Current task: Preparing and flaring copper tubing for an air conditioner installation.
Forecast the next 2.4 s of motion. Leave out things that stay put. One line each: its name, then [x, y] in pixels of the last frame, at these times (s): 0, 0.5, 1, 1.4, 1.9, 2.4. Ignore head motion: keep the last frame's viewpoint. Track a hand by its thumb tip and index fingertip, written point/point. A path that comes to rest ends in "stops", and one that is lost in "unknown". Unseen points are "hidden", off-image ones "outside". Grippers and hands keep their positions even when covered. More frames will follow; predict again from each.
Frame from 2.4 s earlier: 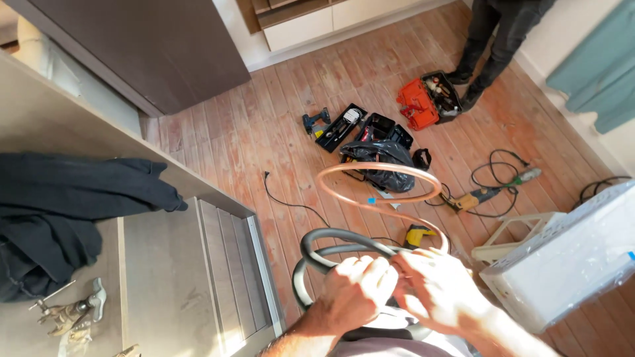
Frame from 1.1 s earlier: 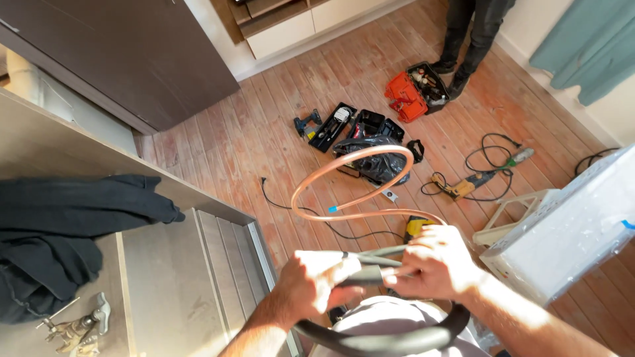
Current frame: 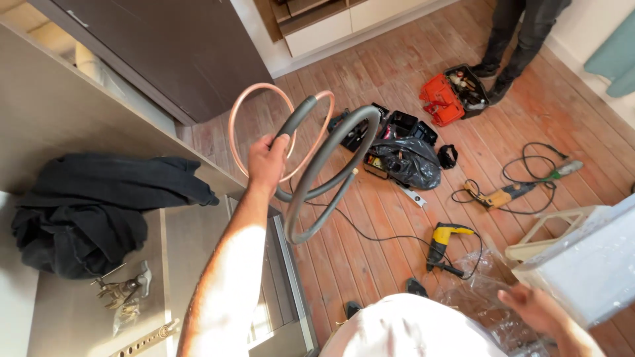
coiled copper tube with dark foam insulation: [303, 159] [282, 162] [287, 161] [291, 164] [304, 164] [353, 186]
left hand: [285, 137]/[286, 149] [251, 128]/[249, 142] [250, 129]/[250, 144] [249, 127]/[251, 143] [268, 126]/[272, 143] [365, 165]/[370, 162]
right hand: [499, 294]/[509, 298] [519, 324]/[528, 326] [507, 315]/[515, 318] [505, 326]/[516, 328] [485, 306]/[491, 310] [408, 173]/[415, 139]

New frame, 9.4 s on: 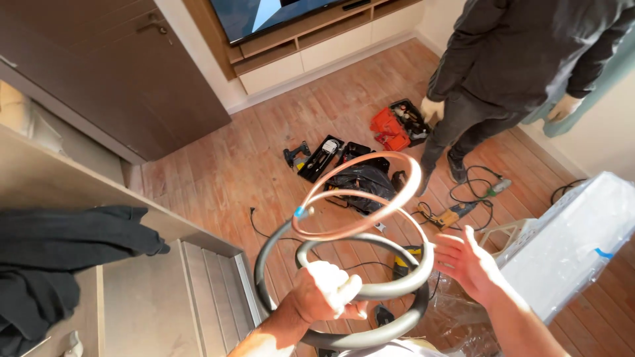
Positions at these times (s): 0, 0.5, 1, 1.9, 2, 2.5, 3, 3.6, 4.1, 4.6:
coiled copper tube with dark foam insulation: [349, 253] [352, 262] [329, 245] [375, 228] [384, 225] [409, 251] [458, 341] outside outside outside
small blue tube end cap: [300, 212] [317, 224] [278, 261] hidden hidden hidden hidden outside outside outside
left hand: [365, 299]/[350, 287] [354, 328]/[336, 322] [296, 298]/[294, 288] [380, 260]/[369, 255] [392, 265]/[377, 260] [381, 311]/[370, 307] outside outside outside outside
right hand: [465, 227]/[435, 236] [430, 174]/[409, 183] [385, 224]/[377, 233] [395, 254]/[399, 251] [403, 266]/[415, 261] [403, 326]/[415, 331] outside outside outside outside

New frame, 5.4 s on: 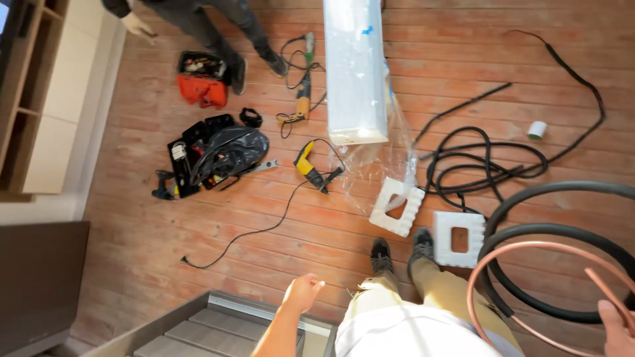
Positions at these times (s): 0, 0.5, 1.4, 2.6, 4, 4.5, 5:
coiled copper tube with dark foam insulation: [556, 270] [534, 214] [466, 254] [333, 290] [255, 253] [250, 251] [278, 239]
left hand: [323, 284]/[318, 283] [361, 283]/[356, 282] [427, 228]/[404, 236] outside [286, 323]/[296, 323] [281, 322]/[285, 321] [289, 334]/[288, 338]
right hand: [596, 300]/[602, 313] [560, 232]/[561, 240] [490, 308]/[517, 285] [366, 305]/[377, 300] [239, 244]/[256, 258] [232, 240]/[253, 254] [292, 215]/[299, 234]

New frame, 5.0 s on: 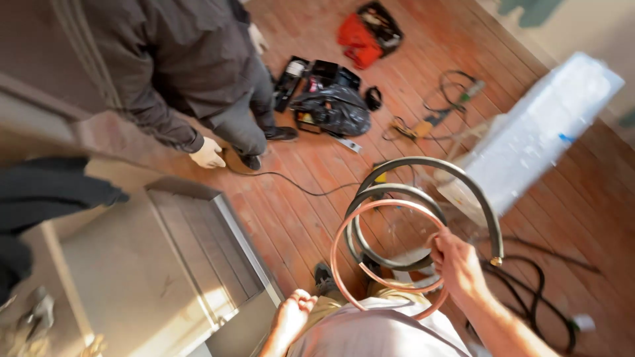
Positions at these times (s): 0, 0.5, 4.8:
coiled copper tube with dark foam insulation: [407, 236] outside hidden
left hand: [313, 299]/[308, 300] [272, 292]/[266, 287] [194, 278]/[130, 296]
right hand: [444, 232]/[430, 250] outside unknown

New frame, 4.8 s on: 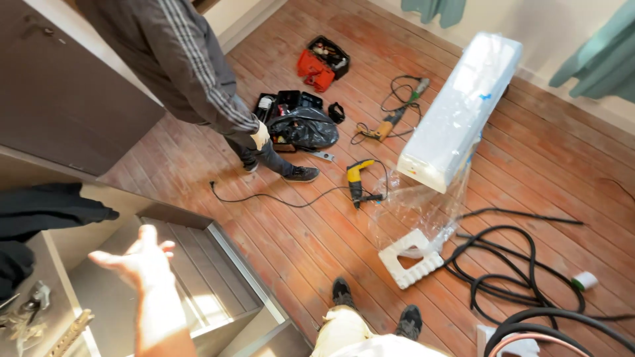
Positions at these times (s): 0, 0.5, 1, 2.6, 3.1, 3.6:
coiled copper tube with dark foam insulation: hidden [479, 253] hidden [291, 120] [220, 132] [200, 174]
left hand: [141, 230]/[92, 252] outside [136, 200]/[141, 201] unknown

